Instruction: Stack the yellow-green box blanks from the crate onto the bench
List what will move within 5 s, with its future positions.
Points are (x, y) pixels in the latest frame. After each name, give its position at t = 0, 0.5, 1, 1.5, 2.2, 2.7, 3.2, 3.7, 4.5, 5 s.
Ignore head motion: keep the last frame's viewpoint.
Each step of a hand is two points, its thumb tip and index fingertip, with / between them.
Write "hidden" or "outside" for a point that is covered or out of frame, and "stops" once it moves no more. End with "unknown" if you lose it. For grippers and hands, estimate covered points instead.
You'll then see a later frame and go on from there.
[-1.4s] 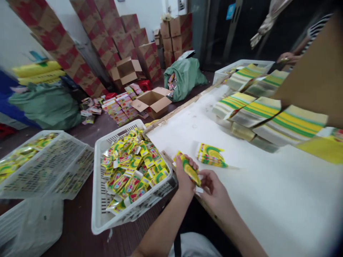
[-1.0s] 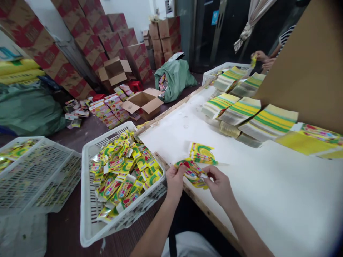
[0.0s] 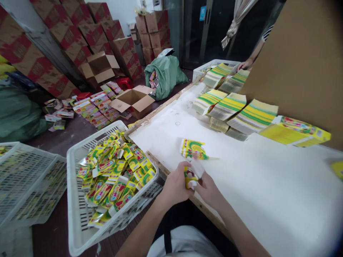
yellow-green box blank: (191, 176) (186, 173) (130, 158) hidden hidden hidden hidden hidden hidden hidden
yellow-green box blank: (193, 148) (193, 148) (194, 147) (182, 164) (193, 163) (190, 173) (187, 177) (186, 175) (127, 168) (127, 168)
yellow-green box blank: hidden hidden hidden (193, 148) (193, 148) (193, 148) (193, 148) (193, 148) (194, 149) (179, 168)
left hand: (192, 186)/(192, 166) (186, 182)/(184, 165) (142, 165)/(125, 154) (180, 163)/(181, 156) (173, 164)/(168, 153) (198, 188)/(187, 160) (193, 187)/(195, 169) (186, 184)/(184, 166) (176, 170)/(170, 159) (174, 157)/(176, 157)
right hand: (190, 178)/(189, 157) (197, 179)/(185, 172) (203, 155)/(201, 144) (194, 171)/(194, 163) (204, 168)/(197, 165) (199, 168)/(202, 152) (189, 185)/(186, 162) (198, 182)/(186, 173) (203, 158)/(204, 148) (183, 183)/(184, 170)

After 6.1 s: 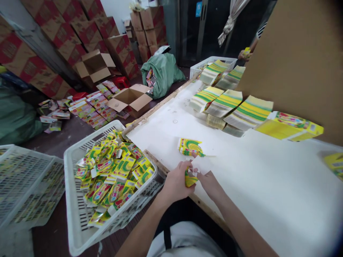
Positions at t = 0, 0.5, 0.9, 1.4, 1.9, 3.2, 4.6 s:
yellow-green box blank: (190, 177) (186, 173) (177, 167) (118, 170) hidden hidden hidden
yellow-green box blank: (190, 147) (190, 147) (190, 147) (191, 148) (179, 164) (188, 177) hidden
yellow-green box blank: hidden hidden hidden hidden (190, 147) (190, 147) (184, 163)
left hand: (193, 185)/(192, 166) (187, 182)/(184, 166) (176, 174)/(172, 160) (175, 169)/(169, 158) (174, 155)/(177, 154) (189, 182)/(186, 159) (178, 158)/(184, 152)
right hand: (193, 169)/(191, 154) (198, 178)/(186, 170) (188, 172)/(184, 155) (203, 157)/(201, 148) (185, 180)/(187, 169) (193, 179)/(183, 164) (199, 172)/(197, 173)

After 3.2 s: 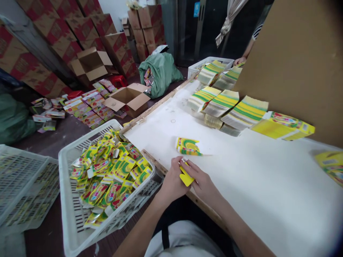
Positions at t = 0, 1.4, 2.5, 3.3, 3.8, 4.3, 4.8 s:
yellow-green box blank: (188, 146) (182, 162) (185, 161) (191, 175) (188, 175) (186, 172) (132, 164)
left hand: (187, 181)/(185, 158) (176, 157)/(183, 151) (174, 164)/(161, 145) (192, 184)/(192, 160) (190, 184)/(188, 162) (186, 181)/(184, 164) (145, 166)/(134, 156)
right hand: (191, 178)/(182, 163) (197, 171)/(195, 172) (202, 164)/(193, 163) (195, 166)/(185, 159) (193, 178)/(185, 160) (193, 179)/(183, 171) (201, 153)/(195, 144)

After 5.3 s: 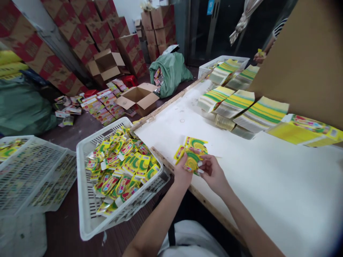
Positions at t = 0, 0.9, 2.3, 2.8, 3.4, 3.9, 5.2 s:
yellow-green box blank: (189, 159) (196, 172) (180, 164) (145, 163) stops
yellow-green box blank: (197, 144) (197, 144) (197, 144) (198, 146) (186, 159) (192, 171) (194, 172)
left hand: (184, 151)/(193, 150) (204, 186)/(198, 158) (180, 172)/(174, 159) (185, 170)/(181, 158) (187, 159)/(183, 153) (199, 190)/(191, 153) (196, 183)/(193, 165)
right hand: (197, 173)/(200, 161) (206, 172)/(202, 162) (191, 169)/(192, 149) (208, 155)/(207, 148) (194, 173)/(192, 165) (206, 175)/(196, 175) (204, 182)/(193, 173)

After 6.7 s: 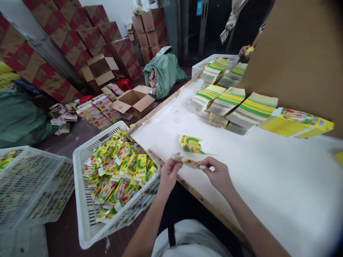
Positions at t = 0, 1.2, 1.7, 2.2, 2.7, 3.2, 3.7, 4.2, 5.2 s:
yellow-green box blank: (191, 163) (189, 171) (183, 168) hidden hidden hidden hidden hidden hidden
yellow-green box blank: (192, 144) (192, 144) (192, 144) (191, 143) (178, 161) (192, 160) (197, 178) (192, 174) (142, 164)
left hand: (179, 163)/(179, 156) (189, 180)/(188, 166) (182, 175)/(178, 161) (182, 169)/(178, 159) (174, 155)/(182, 154) (182, 166)/(171, 149) (202, 187)/(197, 162) (195, 182)/(191, 161) (153, 165)/(145, 157)
right hand: (205, 166)/(201, 165) (200, 178)/(191, 159) (190, 171)/(188, 152) (203, 152)/(201, 145) (187, 180)/(189, 173) (206, 164)/(198, 162) (198, 166)/(194, 155) (199, 178)/(189, 164) (202, 151)/(198, 142)

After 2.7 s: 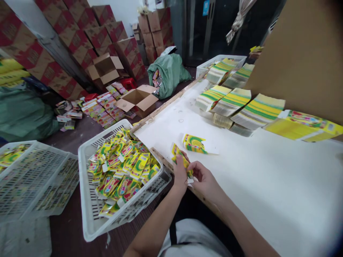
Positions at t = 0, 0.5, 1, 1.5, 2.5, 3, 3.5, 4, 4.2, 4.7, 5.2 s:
yellow-green box blank: (182, 160) (195, 159) (200, 177) (195, 173) (146, 162) hidden hidden hidden hidden hidden hidden
yellow-green box blank: (195, 143) (195, 143) (195, 143) (195, 143) (194, 143) (185, 162) (194, 158) (198, 175) (199, 178) (192, 171) (177, 164)
left hand: (177, 154)/(185, 153) (186, 165)/(175, 147) (205, 186)/(200, 161) (198, 181)/(194, 160) (156, 163)/(148, 155) (182, 153)/(189, 153) (183, 166)/(178, 150) (206, 186)/(197, 161) (203, 185)/(201, 168) (192, 181)/(190, 164) (179, 171)/(174, 158)
right hand: (190, 179)/(192, 172) (209, 164)/(201, 162) (202, 166)/(198, 154) (202, 177)/(192, 163) (205, 151)/(201, 142) (192, 182)/(193, 165) (210, 164)/(202, 160) (204, 166)/(202, 153) (200, 168)/(198, 153) (201, 179)/(190, 163) (190, 166)/(189, 146)

